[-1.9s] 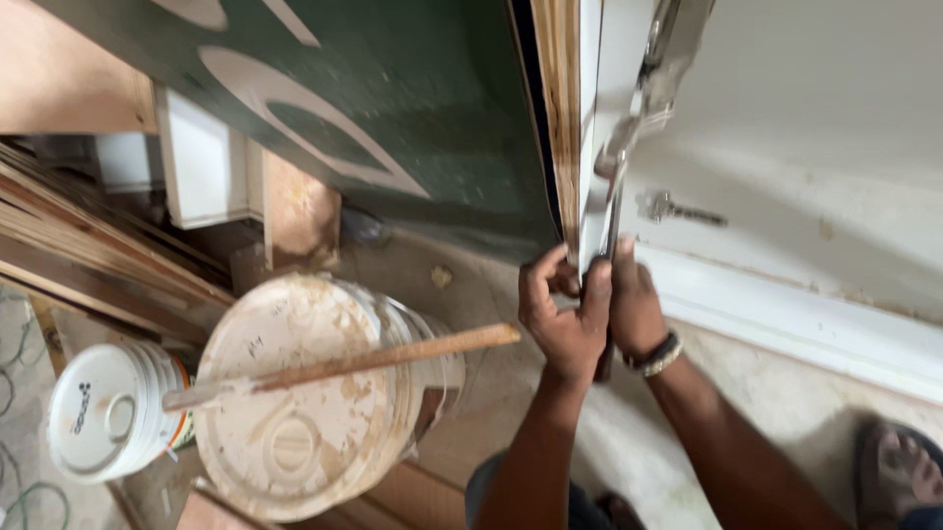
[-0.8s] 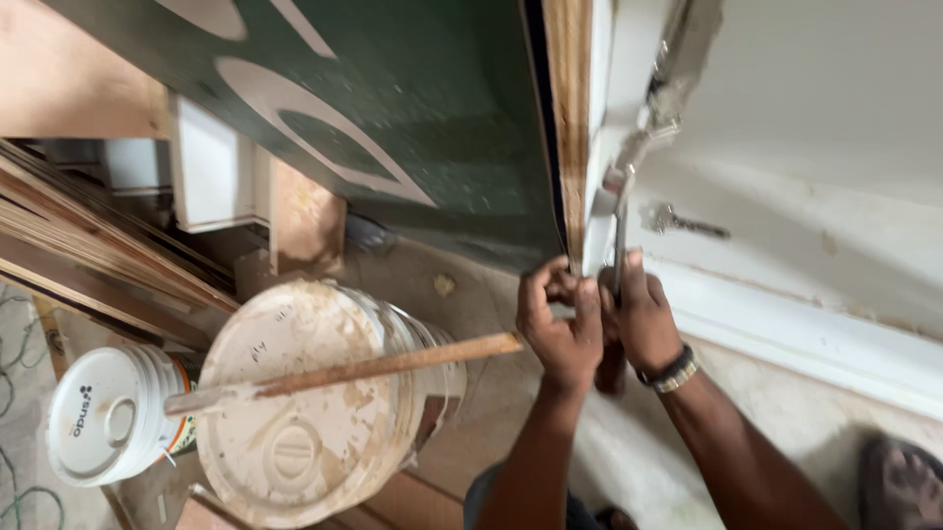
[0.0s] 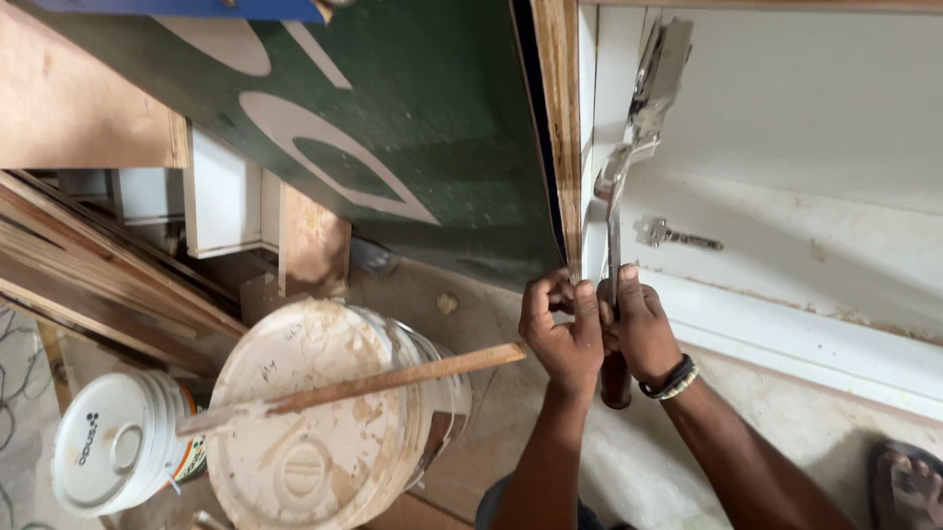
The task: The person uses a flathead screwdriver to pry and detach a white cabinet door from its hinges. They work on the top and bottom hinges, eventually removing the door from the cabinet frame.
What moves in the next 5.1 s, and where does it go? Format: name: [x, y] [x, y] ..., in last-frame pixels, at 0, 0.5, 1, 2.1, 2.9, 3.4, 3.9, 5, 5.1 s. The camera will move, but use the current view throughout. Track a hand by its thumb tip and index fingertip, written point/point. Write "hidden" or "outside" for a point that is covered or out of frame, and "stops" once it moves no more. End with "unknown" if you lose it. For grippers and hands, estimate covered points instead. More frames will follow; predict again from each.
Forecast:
wooden-handled chisel: [614, 291] [618, 286] [620, 269] [615, 276] [609, 294] [600, 278] [608, 296] [620, 291] [622, 285]
left hand: [591, 280]/[573, 274] [588, 278]/[581, 284] [596, 287]/[590, 284] [613, 332]/[623, 352] [612, 336]/[625, 358] [598, 339]/[619, 354] [606, 343]/[628, 375] [627, 352]/[642, 379] [629, 329]/[634, 361]
right hand: [635, 260]/[602, 303] [637, 258]/[611, 308] [644, 241]/[618, 294] [635, 240]/[609, 295] [626, 259]/[608, 313] [618, 262]/[599, 315] [623, 282]/[603, 326] [636, 274]/[618, 319] [644, 273]/[622, 309]

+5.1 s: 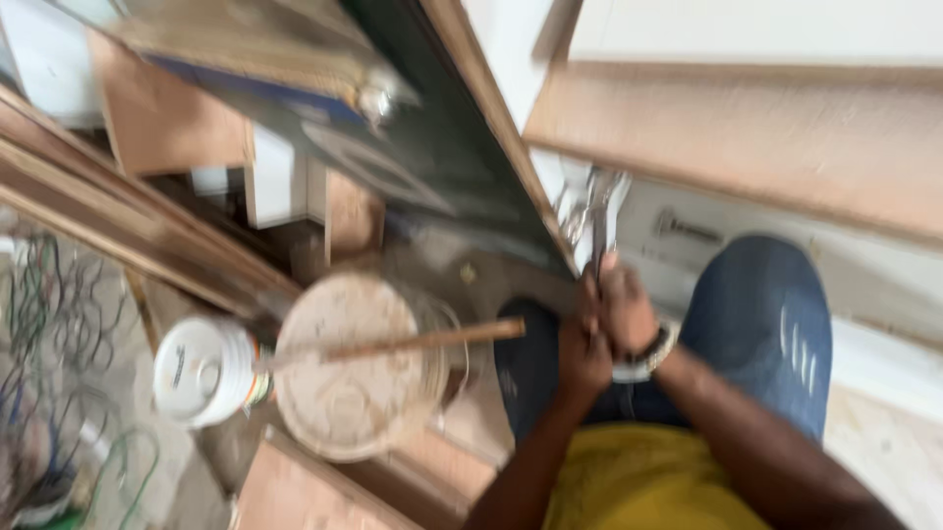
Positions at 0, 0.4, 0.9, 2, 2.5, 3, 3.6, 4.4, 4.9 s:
wooden-handled chisel: [598, 272] [599, 278] [599, 270] [594, 272] [596, 269] [688, 301] [706, 306] [682, 359] [721, 319]
green and white cabinet door: [439, 147] [439, 147] [439, 147] [439, 147] [439, 147] [453, 149] [486, 180] stops
left hand: [602, 308]/[607, 335] [605, 323]/[619, 352] [603, 329]/[615, 359] [598, 321]/[606, 351] [601, 317]/[606, 343] [621, 242]/[579, 239] [679, 390]/[647, 325] [759, 434]/[702, 409] [760, 421]/[717, 402]
right hand: [613, 265]/[595, 293] [610, 265]/[597, 306] [610, 268]/[601, 310] [607, 268]/[593, 308] [612, 250]/[594, 293] [708, 273]/[682, 307] [725, 285]/[704, 304] [637, 380]/[668, 350] [627, 334]/[644, 302]

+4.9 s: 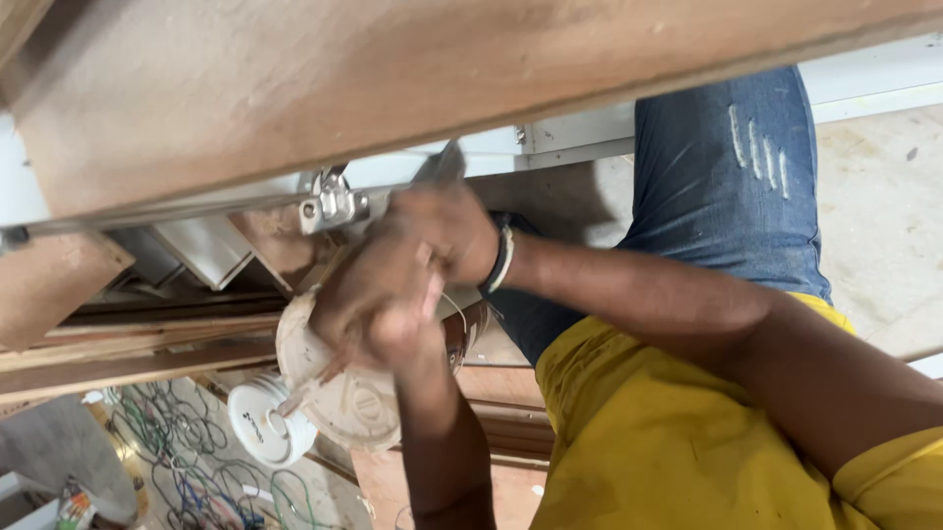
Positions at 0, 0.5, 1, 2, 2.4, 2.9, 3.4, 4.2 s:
wooden-handled chisel: [420, 221] [406, 289] [442, 347] [439, 291] [446, 307] [425, 260] [411, 255] [418, 266]
left hand: [409, 321]/[418, 307] [424, 311]/[439, 305] [468, 366]/[474, 345] [450, 302]/[455, 291] [464, 320]/[474, 307] [439, 272]/[452, 262] [413, 286]/[426, 273] [415, 279]/[433, 269]
right hand: [387, 271]/[382, 238] [404, 264]/[392, 241] [426, 290]/[409, 273] [425, 261]/[415, 237] [444, 259]/[432, 248] [434, 256]/[415, 232] [412, 257]/[398, 234] [410, 243]/[403, 227]

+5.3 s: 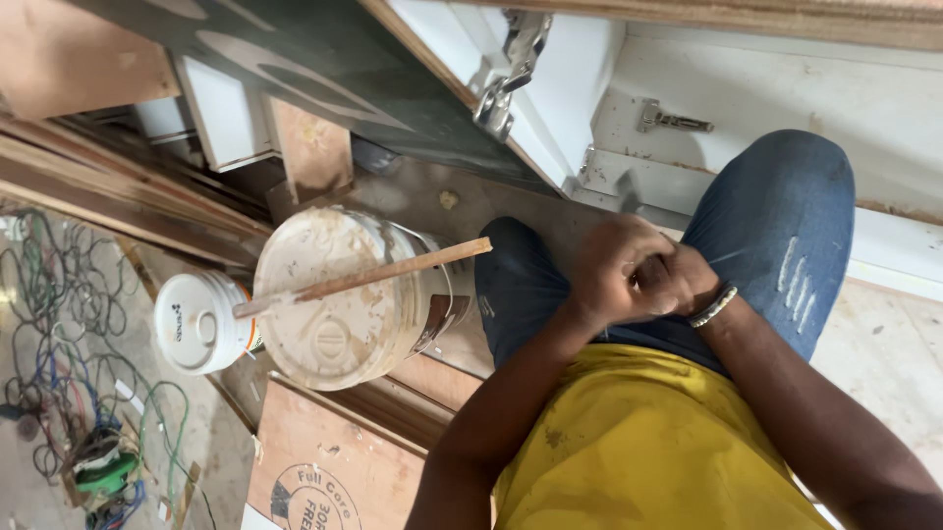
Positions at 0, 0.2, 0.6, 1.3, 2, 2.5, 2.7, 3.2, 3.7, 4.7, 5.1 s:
wooden-handled chisel: [641, 247] [653, 232] [675, 232] [585, 254] [594, 226] [581, 244] [582, 226] [583, 205] [615, 192] [578, 206] [602, 177]
green and white cabinet door: [390, 88] [374, 86] [390, 73] [374, 76] stops
left hand: [678, 272]/[649, 238] [588, 181]/[504, 164] [573, 134]/[487, 124] [612, 320]/[578, 253] [604, 298]/[591, 248] [664, 243]/[640, 251] [666, 209]/[639, 221] [641, 202]/[619, 196] [671, 219]/[635, 230] [682, 184]/[645, 205] [654, 172]/[626, 186]
right hand: [668, 229]/[637, 229] [648, 234]/[634, 227] [671, 237]/[654, 239] [578, 237]/[567, 249] [576, 200]/[562, 215] [584, 173]/[568, 190] [589, 172]/[567, 175] [584, 183]/[566, 182] [591, 165]/[584, 189] [567, 158]/[551, 162] [582, 164]/[557, 164]

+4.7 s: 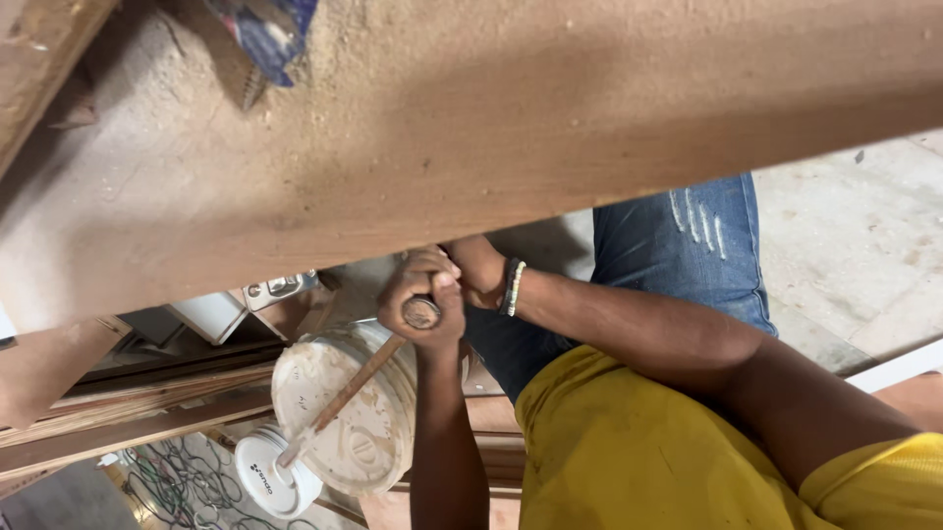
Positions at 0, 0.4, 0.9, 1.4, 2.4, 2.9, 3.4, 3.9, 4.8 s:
wooden-handled chisel: [429, 289] [450, 246] [474, 292] [497, 299] [499, 274] [521, 225] [483, 254] [470, 274] [412, 287]
green and white cabinet door: [246, 270] [246, 270] [246, 270] [246, 270] [246, 270] [216, 314] [231, 300] [218, 313] [218, 313]
left hand: [445, 268]/[440, 287] [453, 246]/[445, 262] [493, 264]/[448, 261] [503, 278]/[490, 288] [499, 295]/[486, 270] [373, 249]/[297, 305] [432, 284]/[393, 284] [471, 292]/[488, 265] [398, 329]/[410, 277]
right hand: [429, 237]/[415, 249] [449, 229]/[429, 241] [474, 235]/[464, 250] [486, 253]/[484, 268] [496, 249]/[496, 265] [510, 223]/[503, 224] [478, 235]/[488, 268] [460, 262]/[474, 287] [419, 271]/[433, 295]

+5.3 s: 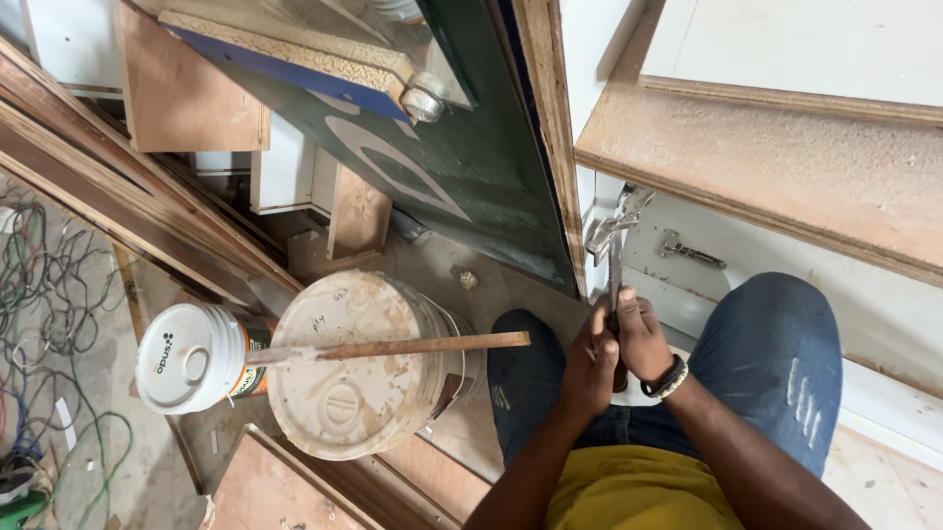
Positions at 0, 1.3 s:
wooden-handled chisel: [614, 306] [802, 467]
left hand: [607, 346]/[607, 302] outside
right hand: [625, 289]/[594, 326] [802, 445]/[789, 450]

